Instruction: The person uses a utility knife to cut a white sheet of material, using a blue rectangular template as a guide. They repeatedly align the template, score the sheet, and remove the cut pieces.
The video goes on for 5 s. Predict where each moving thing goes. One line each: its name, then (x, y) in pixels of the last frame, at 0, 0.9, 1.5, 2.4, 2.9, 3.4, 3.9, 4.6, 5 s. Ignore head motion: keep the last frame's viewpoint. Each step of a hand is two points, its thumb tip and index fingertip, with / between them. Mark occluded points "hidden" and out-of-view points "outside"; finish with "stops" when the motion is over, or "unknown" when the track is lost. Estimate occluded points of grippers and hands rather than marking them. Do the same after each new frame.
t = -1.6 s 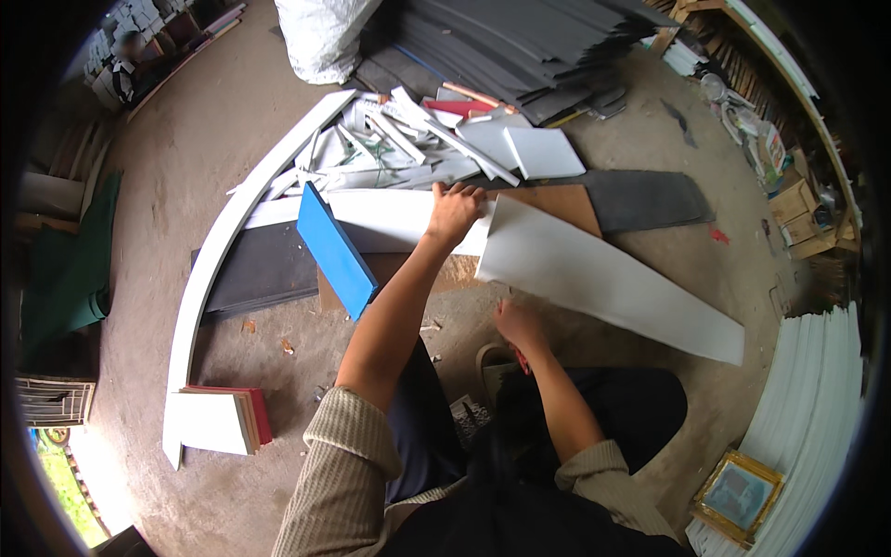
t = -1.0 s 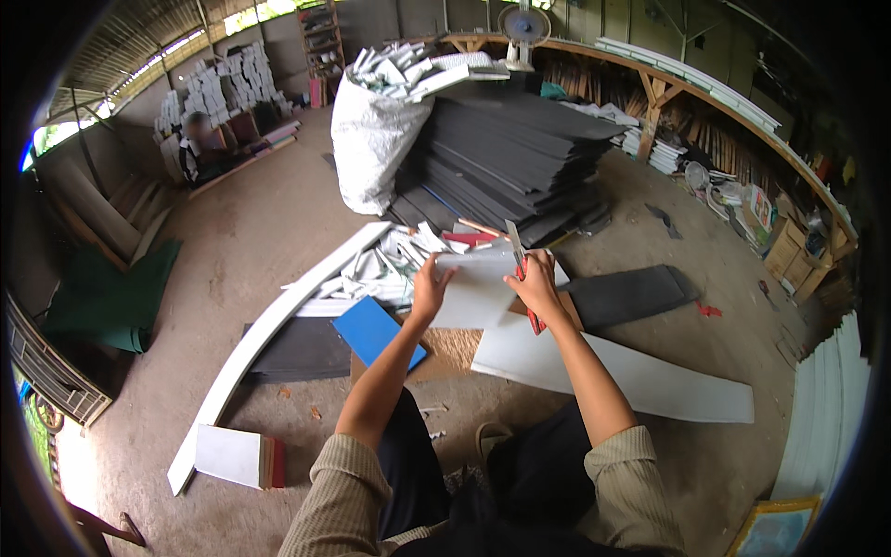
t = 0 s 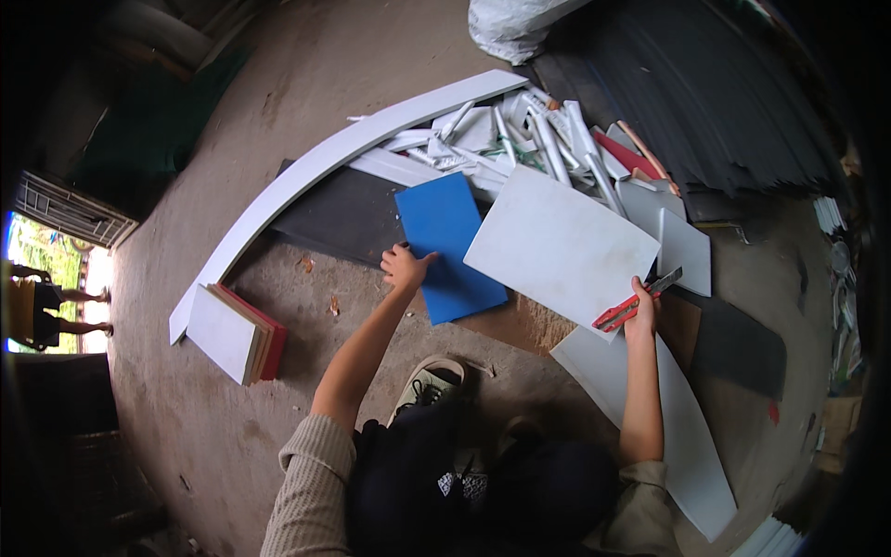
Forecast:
blue rectangular template: (450, 248) (324, 214) (456, 259) (468, 261) stops
white rectangular foam sheet: (561, 251) (466, 251) (500, 233) (483, 258) stops
red utility knife: (635, 302) (532, 272) (527, 311) stops
left hand: (438, 256)/(401, 246) (310, 234)/(298, 228) (445, 270)/(424, 270) (436, 271)/(425, 245) (443, 293)/(426, 251) stops
right hand: (637, 277)/(642, 281) (558, 257)/(558, 259) (547, 243)/(560, 223) (511, 269)/(518, 252) (511, 276)/(520, 256) (507, 274)/(516, 252) stops

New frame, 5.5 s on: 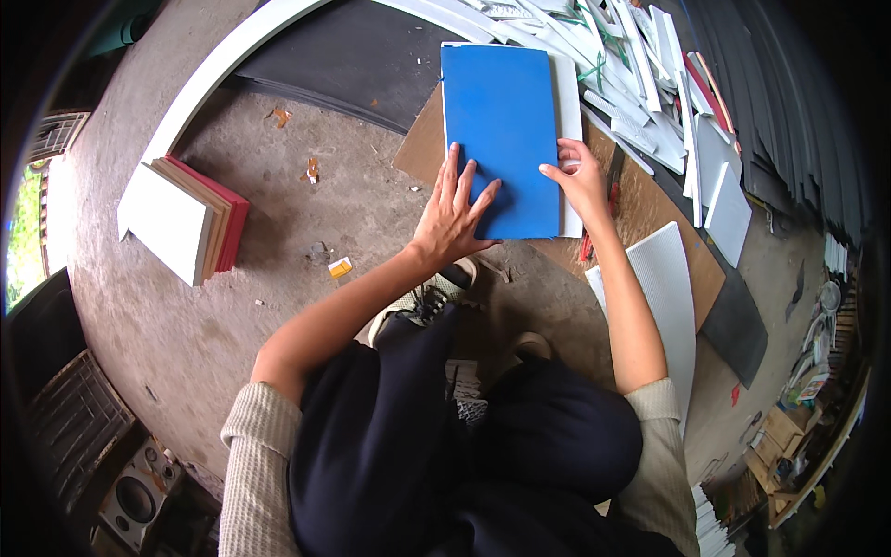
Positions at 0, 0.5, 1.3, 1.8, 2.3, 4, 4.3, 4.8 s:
blue rectangular template: (501, 139) (503, 134) (503, 140) (515, 115) (447, 133) (436, 132) stops
white rectangular foam sheet: (512, 141) (513, 137) (514, 141) (524, 122) (446, 157) (439, 161) stops
red utility knife: (606, 216) (606, 216) (606, 216) (606, 216) (612, 208) (557, 243) (570, 150) (556, 198)
left hand: (496, 243)/(498, 177) (525, 239)/(537, 166) (471, 113)/(435, 102) (477, 69)/(445, 57) (478, 99)/(482, 81) (531, 107)/(515, 84) stops
right hand: (541, 168)/(557, 143) (540, 164)/(556, 142) (540, 168)/(556, 148) (579, 175)/(593, 161) (594, 203)/(615, 192) (539, 244)/(547, 240) (548, 142)/(556, 142) (539, 185)/(546, 185)

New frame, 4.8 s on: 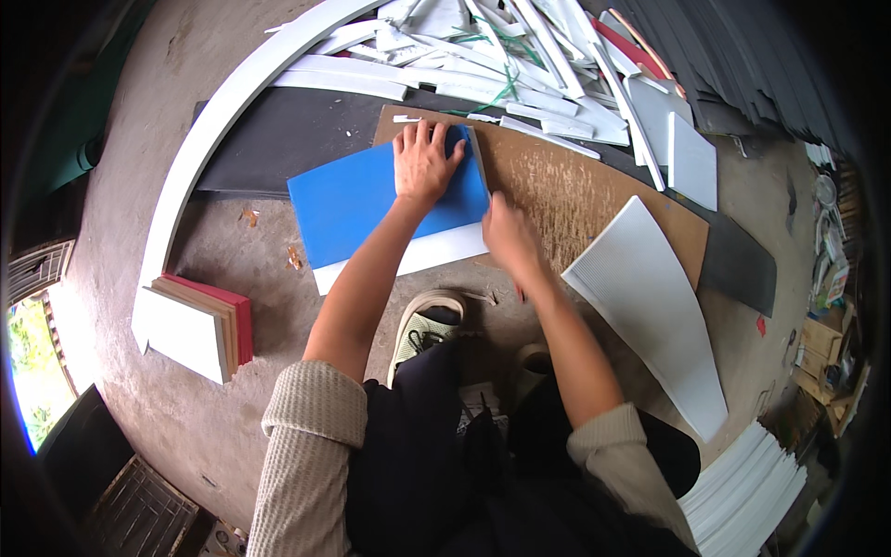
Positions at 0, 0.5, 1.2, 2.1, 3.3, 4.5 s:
blue rectangular template: (381, 196) (381, 196) (381, 196) (381, 196) (293, 129) (292, 134)
red utility knife: (500, 231) (484, 220) (486, 248) (487, 198) (503, 187) (504, 286)
left hand: (463, 143)/(445, 125) (464, 142)/(446, 124) (463, 144)/(447, 124) (491, 201)/(470, 152) (390, 142)/(400, 117) (462, 158)/(461, 123)
right hand: (491, 213)/(498, 209) (500, 194)/(508, 194) (496, 226)/(503, 222) (491, 192)/(516, 190) (492, 189)/(522, 179) (498, 267)/(507, 257)

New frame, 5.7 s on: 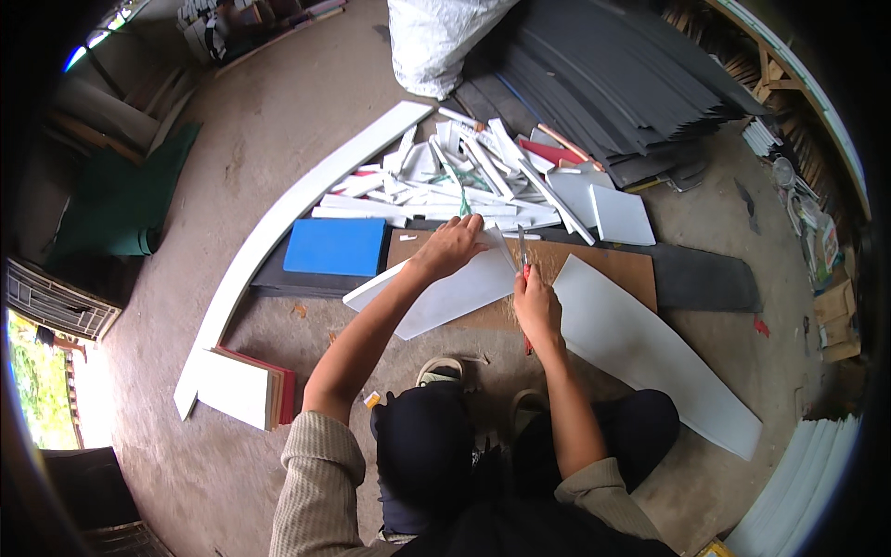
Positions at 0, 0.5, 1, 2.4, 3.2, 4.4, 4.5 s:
white rectangular foam sheet: (443, 284) (416, 283) stops
red utility knife: (526, 285) (513, 280) (504, 281) (513, 298) (512, 308) (495, 315) (494, 321)
left hand: (480, 250)/(473, 226) (486, 250)/(480, 233) (487, 253)/(482, 239) (493, 264)/(488, 245) (501, 257)/(489, 251) stops
right hand: (516, 277)/(523, 278) (507, 274)/(512, 274) (497, 273)/(504, 271) (501, 276)/(506, 280) (500, 290)/(504, 291) (490, 308)/(497, 307) (489, 313)/(496, 312)

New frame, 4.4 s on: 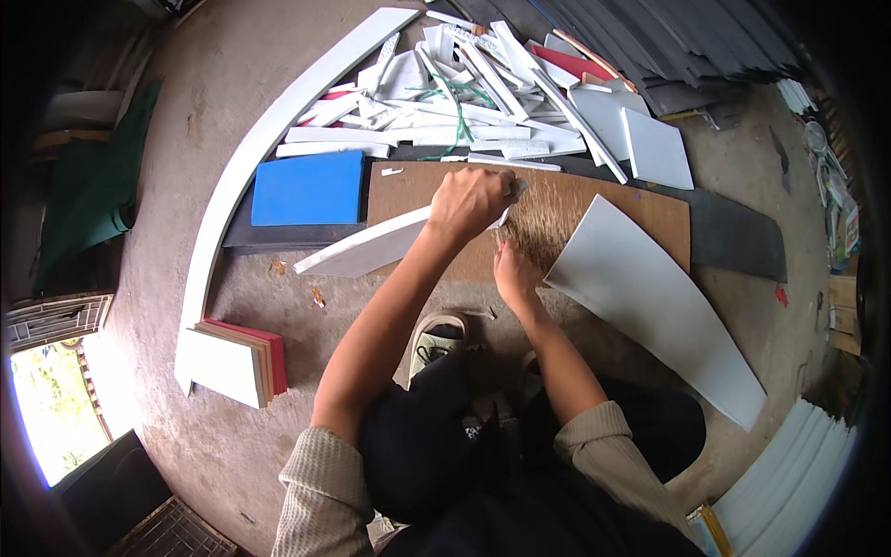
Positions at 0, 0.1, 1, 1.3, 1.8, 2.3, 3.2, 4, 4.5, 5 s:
blue rectangular template: (308, 189) (308, 189) (308, 189) (308, 189) (308, 189) (308, 189) (291, 192) (385, 218) (391, 222) (401, 220)
white rectangular foam sheet: (394, 241) (392, 242) (475, 213) (479, 273) (509, 294) (443, 219) (433, 218) (407, 223) stops
red utility knife: (504, 258) (503, 266) (634, 210) (630, 213) (644, 190) (541, 170) (502, 190) (508, 179) (511, 197) (511, 197)
thin white foam strip: hidden hidden (652, 53) (675, 116) (655, 82) (581, 92) (471, 122) stops
left hand: (515, 191)/(500, 189) (515, 193)/(500, 191) (462, 112)/(431, 89) (491, 181)/(458, 150) (458, 172)/(431, 150) (334, 131)/(335, 132) (312, 198)/(310, 218) (376, 273)/(362, 263) (366, 251)/(352, 239) (375, 252)/(361, 235)
right hand: (497, 249)/(506, 247) (497, 255)/(504, 253) (615, 144)/(618, 144) (602, 147)/(610, 131) (617, 149)/(624, 146) (501, 154)/(522, 157) (482, 180)/(492, 182) (512, 185)/(519, 164) (440, 222)/(437, 206) (450, 225)/(447, 204)

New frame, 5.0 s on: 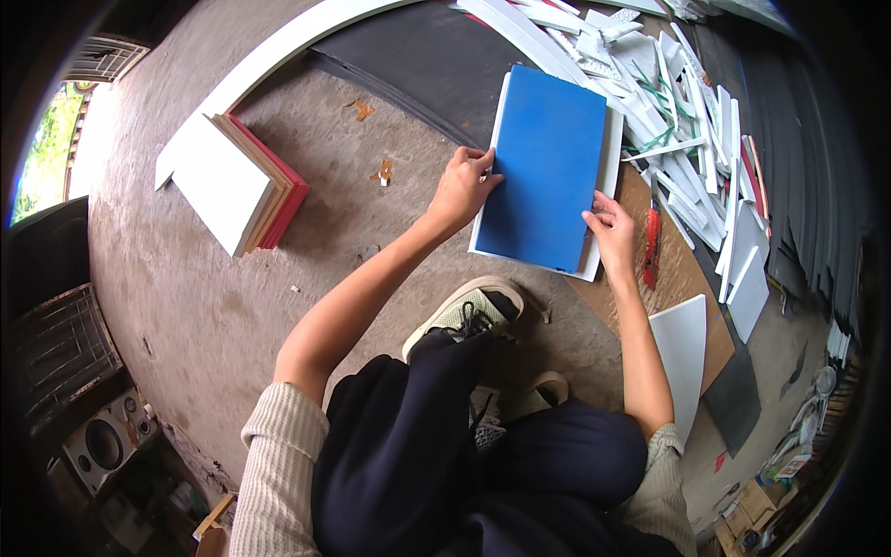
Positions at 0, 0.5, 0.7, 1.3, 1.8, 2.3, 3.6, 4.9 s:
left hand: (498, 178)/(495, 149) (496, 183)/(491, 153) (495, 183)/(491, 153) (493, 183)/(491, 152) (495, 183)/(496, 131) (510, 142)/(493, 105) (529, 280)/(559, 214) (539, 211)/(563, 134)

